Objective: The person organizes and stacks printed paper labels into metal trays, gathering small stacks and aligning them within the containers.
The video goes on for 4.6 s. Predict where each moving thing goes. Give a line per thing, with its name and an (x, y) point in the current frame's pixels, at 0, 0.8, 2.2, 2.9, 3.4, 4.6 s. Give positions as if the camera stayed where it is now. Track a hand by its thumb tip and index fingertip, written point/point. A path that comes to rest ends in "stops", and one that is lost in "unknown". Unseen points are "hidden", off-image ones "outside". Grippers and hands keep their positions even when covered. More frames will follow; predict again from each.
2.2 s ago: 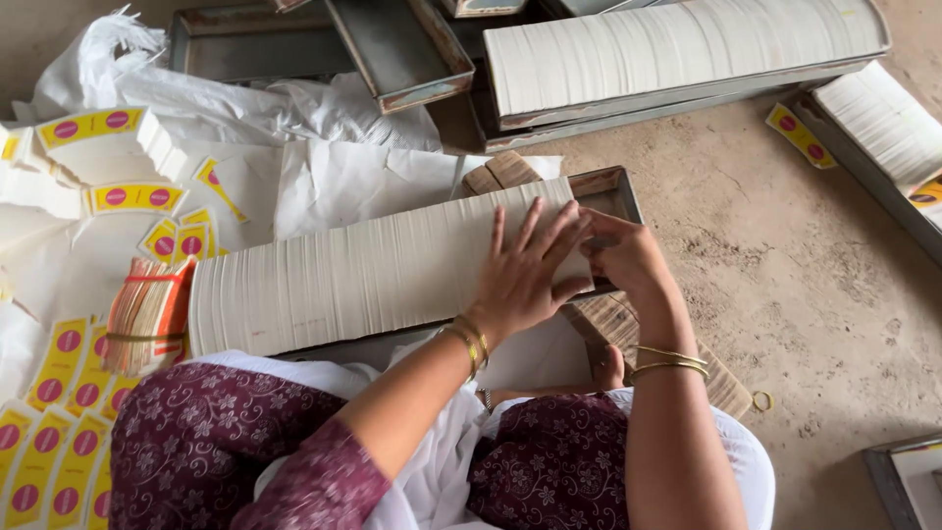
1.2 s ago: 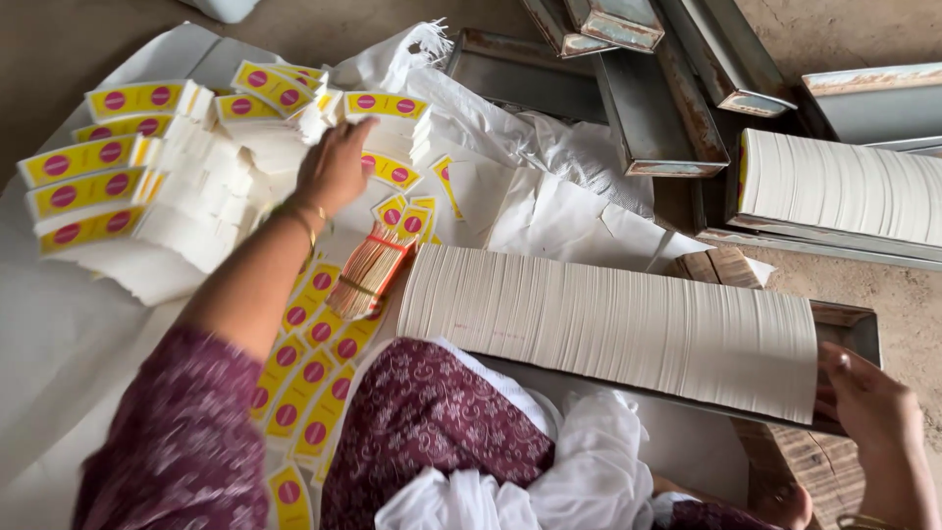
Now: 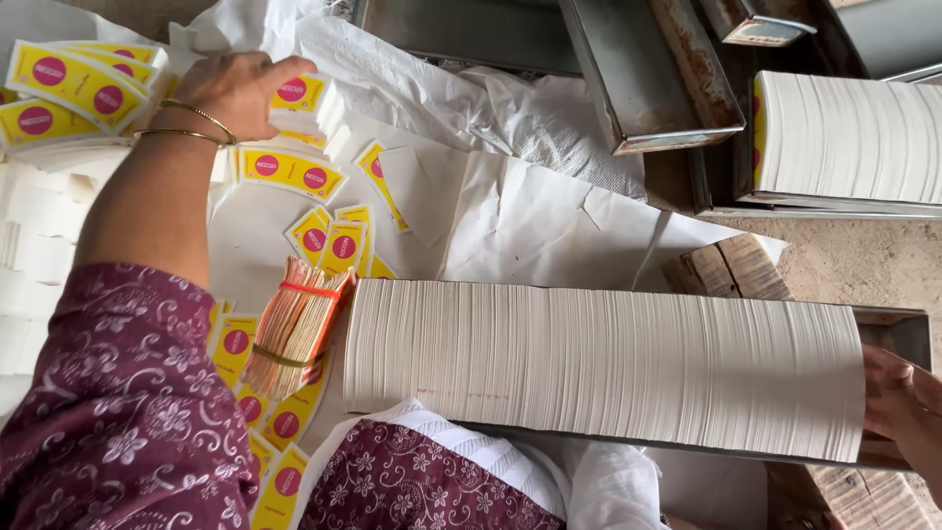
thick stack of yellow printed labels: (280, 94) outside outside outside outside outside
left hand: (269, 129)/(307, 68) outside/(376, 528) outside outside outside outside
right hand: (872, 356)/(852, 354) outside/(473, 512) outside outside outside outside

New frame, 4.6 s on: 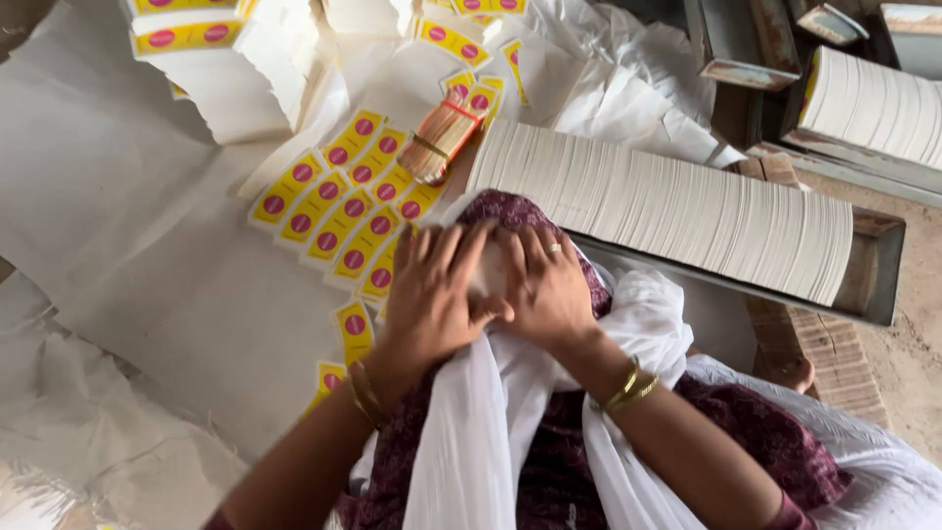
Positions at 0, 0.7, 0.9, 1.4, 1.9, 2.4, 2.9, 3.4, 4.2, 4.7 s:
thick stack of yellow printed labels: (490, 274) (469, 264) (495, 248) outside (903, 247) (887, 251) (913, 245) (914, 248) (896, 248) (896, 248)
left hand: (523, 306)/(484, 218) (432, 277)/(457, 214) (478, 263)/(510, 203) (904, 195)/outside (893, 204)/outside outside (883, 269)/(915, 176) (884, 296)/(937, 223) (907, 306)/outside (744, 196)/(759, 169)
right hand: (494, 283)/(506, 229) (492, 285)/(506, 220) (524, 292)/(535, 232) (926, 249)/outside (889, 250)/(920, 260) (878, 257)/(925, 251) (922, 256)/outside (909, 258)/(931, 241) (924, 258)/(925, 239) (874, 282)/(896, 271)

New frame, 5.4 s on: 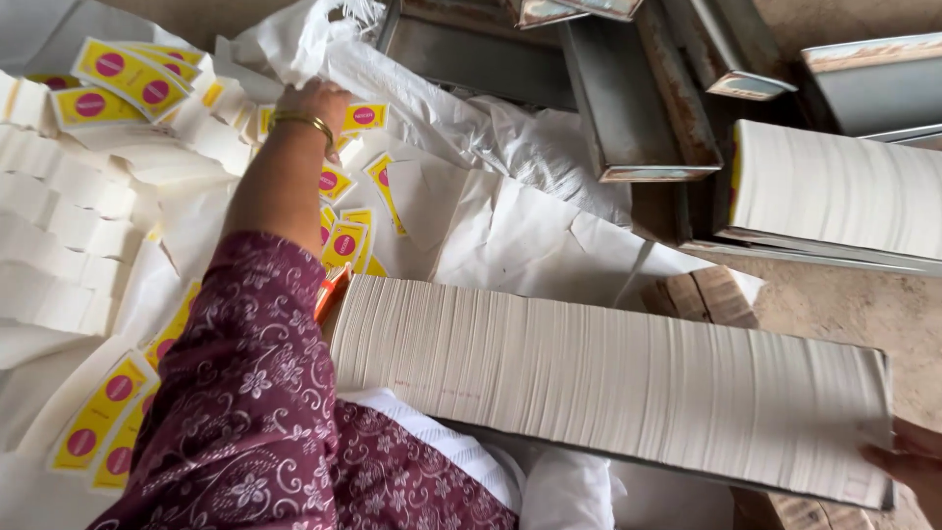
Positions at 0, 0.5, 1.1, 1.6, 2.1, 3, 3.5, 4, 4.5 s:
medium stack of yellow printed labels: (341, 116) (322, 121) (348, 116) (331, 275) outside outside outside outside outside
left hand: (334, 160)/(346, 94) (304, 145)/(326, 106) (342, 145)/(337, 109) (316, 300)/(305, 234) outside outside outside outside outside

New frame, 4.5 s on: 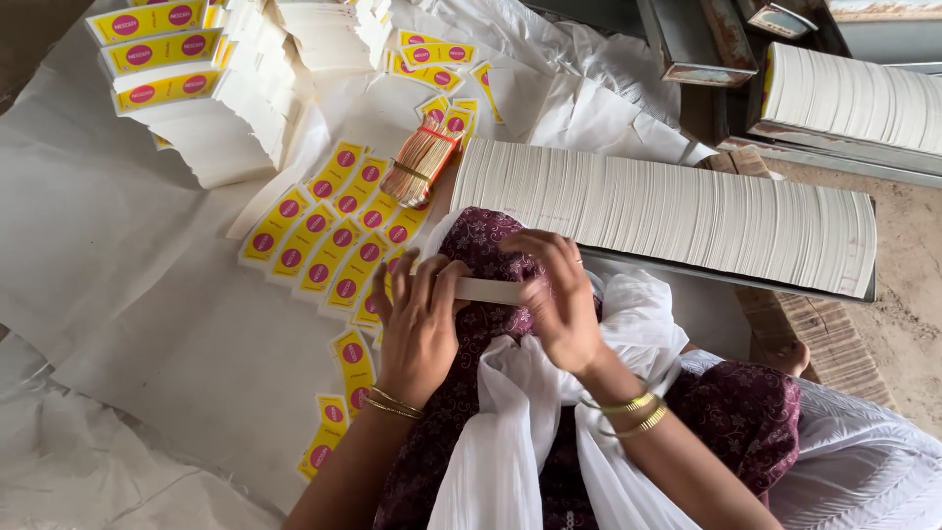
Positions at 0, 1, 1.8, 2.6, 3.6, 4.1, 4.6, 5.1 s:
medium stack of yellow printed labels: (486, 291) (466, 290) (752, 250) (906, 227) (866, 226) (871, 239) stops
left hand: (459, 297)/(458, 267) (444, 303)/(435, 258) (645, 242)/(661, 169) (881, 230)/(901, 133) (857, 225)/(894, 134) (907, 217)/(905, 140) (854, 223)/(893, 133) (877, 282)/(920, 217)
right hand: (560, 268)/(514, 243) (485, 299)/(465, 253) (741, 256)/(745, 232) (897, 225)/(911, 215) (853, 257)/(874, 248) (868, 200)/(880, 202) (853, 255)/(868, 245) (883, 237)/(873, 234)

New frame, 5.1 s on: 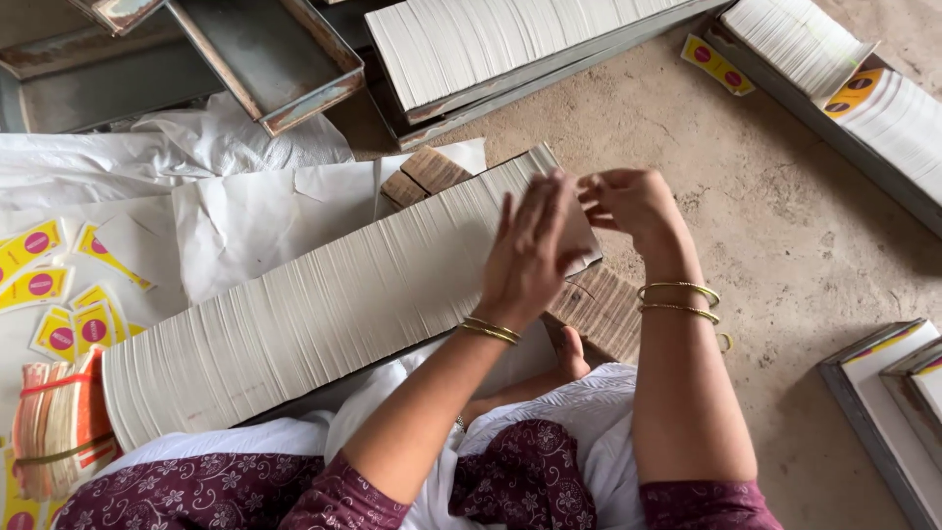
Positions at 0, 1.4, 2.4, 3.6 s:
left hand: (593, 256)/(577, 181) (548, 183)/(536, 145) (589, 264)/(599, 193) (579, 174)/(542, 112)
right hand: (585, 189)/(579, 186) (578, 210)/(578, 203) (582, 208)/(583, 204) (581, 214)/(580, 211)

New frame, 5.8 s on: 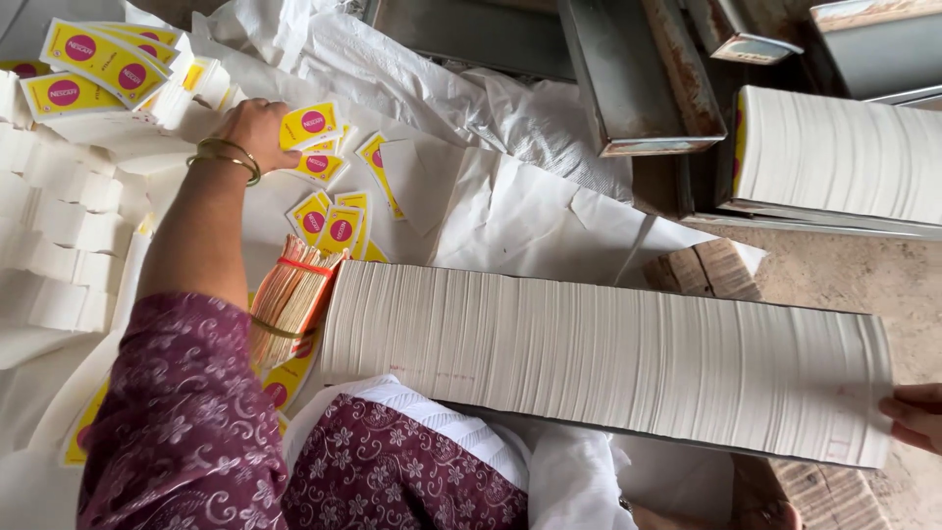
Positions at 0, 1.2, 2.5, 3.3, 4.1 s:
thin stack of yellow printed labels: (297, 128) hidden outside outside outside
left hand: (297, 159)/(285, 115) outside (925, 367)/(911, 251) (883, 352)/(917, 255) (911, 355)/(917, 258)

